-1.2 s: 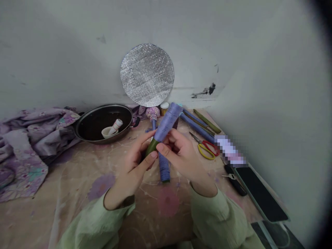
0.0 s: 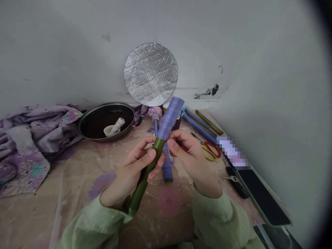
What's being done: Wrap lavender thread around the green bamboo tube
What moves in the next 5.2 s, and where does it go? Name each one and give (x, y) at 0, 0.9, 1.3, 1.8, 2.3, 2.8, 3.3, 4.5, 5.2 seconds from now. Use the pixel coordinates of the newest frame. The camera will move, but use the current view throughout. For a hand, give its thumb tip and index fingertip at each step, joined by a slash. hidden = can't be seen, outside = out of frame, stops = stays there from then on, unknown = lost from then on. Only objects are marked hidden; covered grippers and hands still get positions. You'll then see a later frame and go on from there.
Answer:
green bamboo tube partly wrapped in lavender thread: (157, 149) (160, 147) (158, 144) (152, 150) (151, 151) (150, 150) (151, 154) (161, 143) (153, 146)
left hand: (159, 149)/(161, 144) (165, 151)/(168, 160) (156, 141)/(157, 155) (155, 145)/(158, 158) (155, 145)/(156, 158) (159, 145)/(154, 158) (154, 149)/(149, 165) (163, 151)/(163, 147) (159, 147)/(159, 147)
right hand: (165, 139)/(168, 144) (162, 144)/(165, 148) (156, 145)/(160, 147) (156, 145)/(153, 146) (159, 144)/(156, 145) (162, 145)/(163, 148) (157, 147)/(160, 150) (161, 142)/(164, 146) (165, 142)/(167, 147)

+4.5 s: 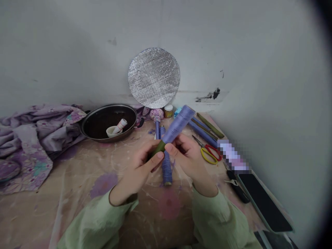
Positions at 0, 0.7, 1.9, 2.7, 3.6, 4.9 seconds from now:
green bamboo tube partly wrapped in lavender thread: (163, 144) (155, 146) (159, 152) (159, 156) (163, 144) (157, 150)
left hand: (166, 152)/(165, 148) (161, 148)/(162, 148) (159, 153)/(167, 160) (155, 157)/(166, 169) (165, 153)/(165, 155) (161, 151)/(162, 154)

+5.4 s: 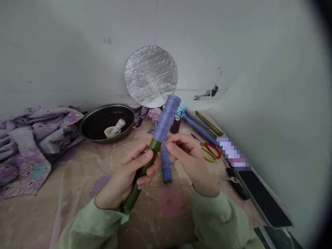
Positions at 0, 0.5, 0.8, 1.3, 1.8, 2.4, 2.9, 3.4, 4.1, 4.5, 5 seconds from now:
green bamboo tube partly wrapped in lavender thread: (153, 149) (156, 155) (155, 155) (160, 146) (158, 148) (156, 147) (158, 151) (156, 151) (160, 148) (156, 150) (162, 148)
left hand: (157, 149)/(161, 152) (152, 152)/(166, 166) (149, 152)/(163, 168) (165, 153)/(166, 153) (163, 156)/(160, 148) (160, 151)/(161, 147) (157, 151)/(165, 157) (162, 155)/(164, 156) (164, 150)/(168, 149) (164, 157)/(160, 146) (163, 152)/(165, 148)
right hand: (164, 145)/(166, 149) (164, 147)/(168, 154) (163, 147)/(166, 151) (164, 142)/(161, 142) (162, 145)/(166, 143) (171, 143)/(173, 148) (167, 143)/(170, 149) (162, 144)/(168, 148) (164, 143)/(171, 149) (162, 146)/(168, 149) (163, 146)/(172, 152)

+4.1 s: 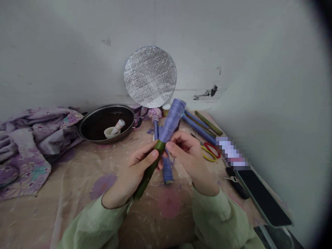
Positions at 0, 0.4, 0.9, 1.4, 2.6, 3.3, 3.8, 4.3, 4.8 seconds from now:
green bamboo tube partly wrapped in lavender thread: (159, 148) (155, 150) (161, 148) (154, 152) (152, 156) (149, 161) (156, 163) (154, 167) (152, 164)
left hand: (163, 150)/(167, 149) (164, 157)/(160, 146) (162, 152)/(164, 148) (163, 154)/(161, 148) (152, 146)/(156, 155) (147, 149)/(159, 164) (152, 152)/(163, 170) (151, 152)/(168, 173) (152, 142)/(161, 168)
right hand: (163, 143)/(170, 149) (162, 146)/(167, 149) (162, 146)/(171, 151) (156, 149)/(165, 153) (154, 155)/(160, 156) (156, 153)/(163, 155) (159, 158)/(152, 159) (159, 160)/(152, 163) (160, 150)/(152, 155)

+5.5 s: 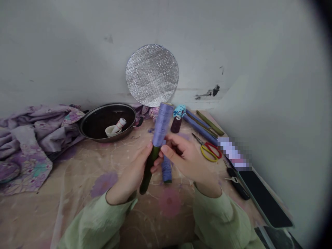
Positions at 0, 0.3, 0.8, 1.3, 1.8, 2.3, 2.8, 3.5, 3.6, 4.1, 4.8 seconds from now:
green bamboo tube partly wrapped in lavender thread: (156, 147) (154, 148) (154, 151) (152, 155) (150, 160) (151, 162) (149, 168) (158, 142) (158, 144) (155, 147) (153, 153)
left hand: (158, 140)/(161, 156) (157, 137)/(158, 155) (156, 140)/(157, 160) (154, 147)/(152, 168) (150, 150)/(145, 173) (153, 158)/(142, 176) (148, 158)/(139, 181) (163, 149)/(163, 143) (165, 151)/(164, 150) (160, 148)/(159, 149) (154, 142)/(153, 165)
right hand: (159, 147)/(157, 143) (158, 148)/(160, 150) (159, 148)/(162, 150) (155, 149)/(162, 152) (158, 152)/(162, 154) (154, 154)/(161, 155) (151, 163)/(150, 161) (160, 142)/(161, 140) (160, 143)/(161, 137) (163, 146)/(165, 147) (158, 150)/(164, 153)

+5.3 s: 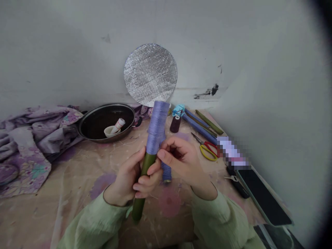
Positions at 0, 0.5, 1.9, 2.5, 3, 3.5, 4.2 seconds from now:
green bamboo tube partly wrapped in lavender thread: (150, 158) (156, 152) hidden hidden (112, 158) (126, 145) (162, 145)
left hand: (148, 145)/(147, 174) (153, 142)/(166, 177) unknown
right hand: (154, 151)/(161, 155) (157, 153)/(155, 150) (171, 156)/(169, 156) (193, 150)/(189, 150) (181, 161)/(178, 151) (120, 157)/(132, 162) (172, 142)/(172, 149)

